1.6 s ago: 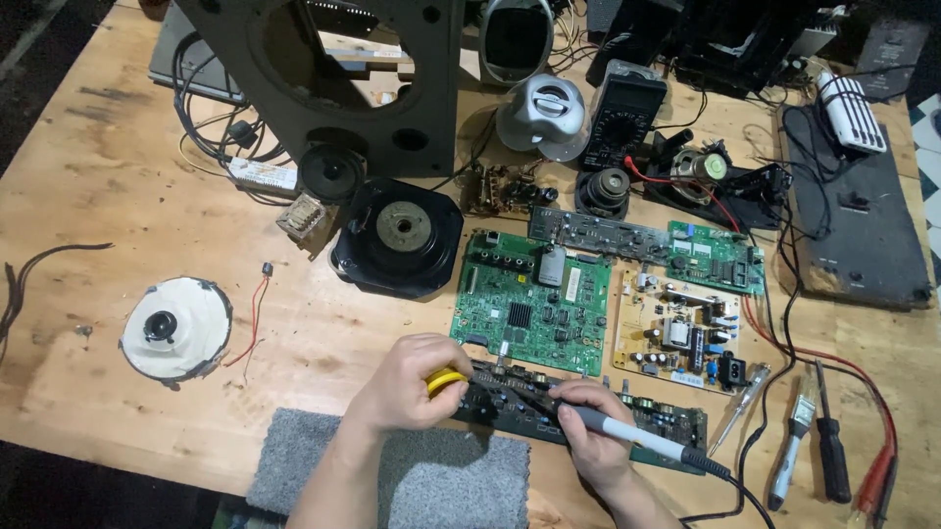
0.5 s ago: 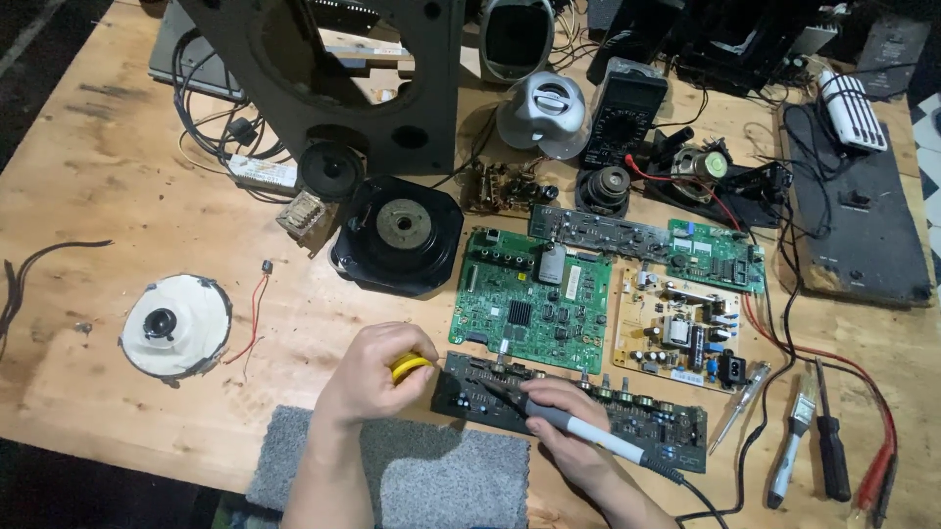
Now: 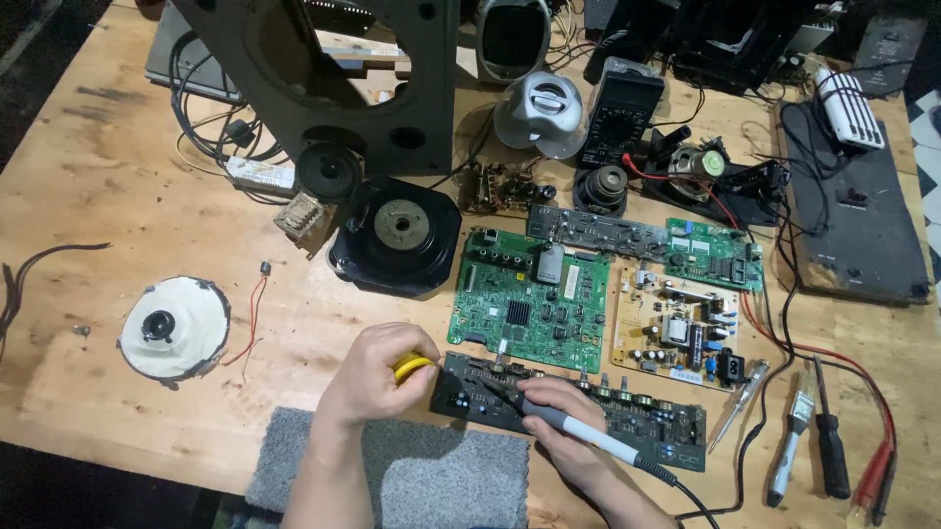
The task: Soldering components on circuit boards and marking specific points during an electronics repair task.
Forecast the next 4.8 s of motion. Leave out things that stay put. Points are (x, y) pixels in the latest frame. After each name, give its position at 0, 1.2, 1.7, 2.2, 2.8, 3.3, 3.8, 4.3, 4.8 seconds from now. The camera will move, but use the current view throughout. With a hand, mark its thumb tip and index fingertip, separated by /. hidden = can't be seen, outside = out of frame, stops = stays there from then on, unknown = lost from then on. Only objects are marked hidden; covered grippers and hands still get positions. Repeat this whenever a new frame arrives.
white and gray soldering iron: (572, 426) (565, 425) (572, 413) (595, 414) (583, 408) (551, 376) (548, 361) (563, 384) (523, 490)
yellow solder wire spool: (412, 367) (403, 369) (404, 372) (388, 381) stops
left hand: (430, 368)/(431, 368) (421, 369)/(424, 370) (423, 372)/(424, 373) (413, 383)/(411, 383) (408, 372)/(408, 374) (411, 375)/(411, 377) stops
right hand: (526, 418)/(525, 395) (519, 415)/(518, 396) (527, 408)/(525, 390) (556, 414)/(552, 398) (543, 407)/(540, 395) (504, 377)/(515, 365) (504, 368)/(512, 359) (513, 391)/(524, 382) (478, 466)/(483, 459)

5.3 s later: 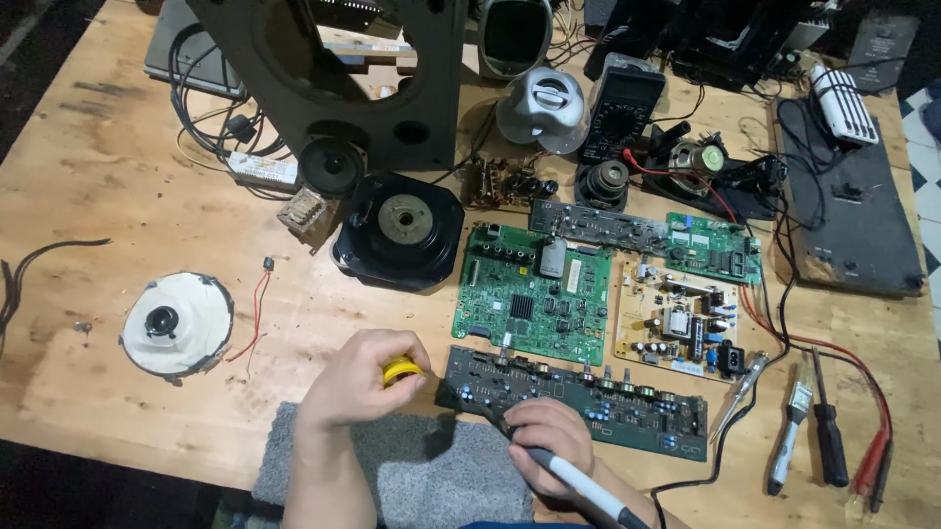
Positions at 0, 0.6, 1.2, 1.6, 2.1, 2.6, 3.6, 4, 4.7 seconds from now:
white and gray soldering iron: (559, 467) (582, 473) (626, 431) (642, 443) (597, 459) (605, 447) (607, 435) (610, 438) (618, 446)
yellow solder wire spool: (400, 372) (393, 375) (441, 372) (441, 373) (441, 377) (438, 374) (445, 380) stops
left hand: (421, 377)/(419, 377) (420, 383)/(420, 382) (462, 380)/(461, 379) (457, 381)/(460, 378) (455, 384)/(459, 385) (455, 379)/(459, 379) (459, 382)/(460, 385) stops
right hand: (511, 448)/(514, 439) (530, 452)/(532, 443) (566, 413)/(574, 406) (589, 421)/(585, 421) (545, 441)/(546, 428) (553, 426)/(555, 416) (551, 420)/(554, 408) (558, 420)/(558, 410) (558, 424)/(560, 422)

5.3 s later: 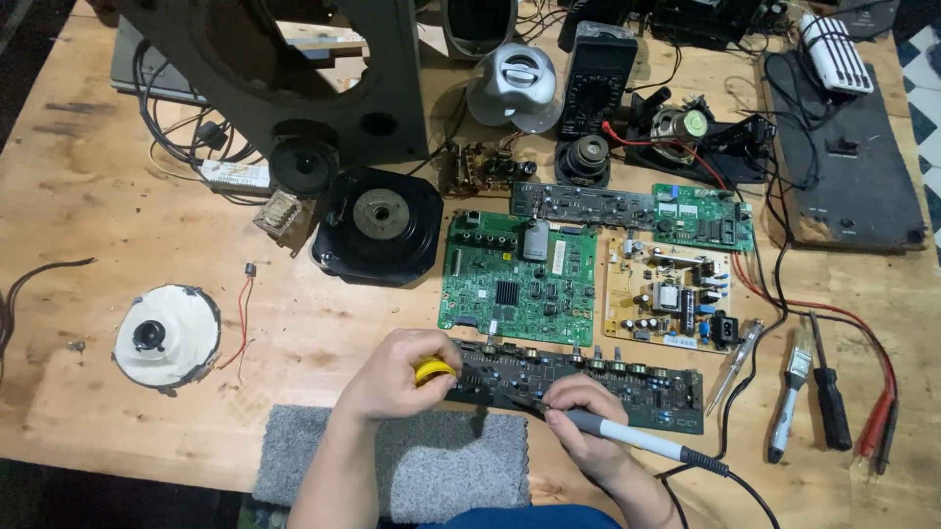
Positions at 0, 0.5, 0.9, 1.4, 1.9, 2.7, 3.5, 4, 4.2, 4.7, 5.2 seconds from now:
white and gray soldering iron: (607, 428) (599, 429) (609, 436) (605, 436) (609, 437) (601, 448) (608, 445) (602, 451) (608, 451) stops

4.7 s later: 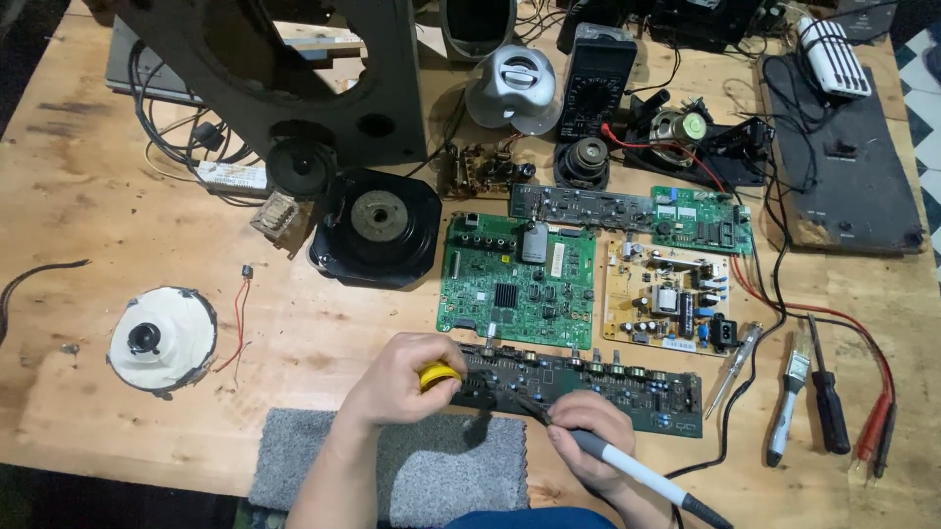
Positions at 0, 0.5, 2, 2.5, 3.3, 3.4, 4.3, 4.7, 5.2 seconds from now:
yellow solder wire spool: (438, 376) (444, 378) (449, 381) (447, 381) (451, 385) stops
left hand: (453, 380)/(457, 379) (460, 383)/(464, 381) (463, 389)/(468, 386) (464, 386)/(469, 383) (467, 391)/(472, 387) (468, 392)/(473, 388) (472, 396)/(477, 393) stops

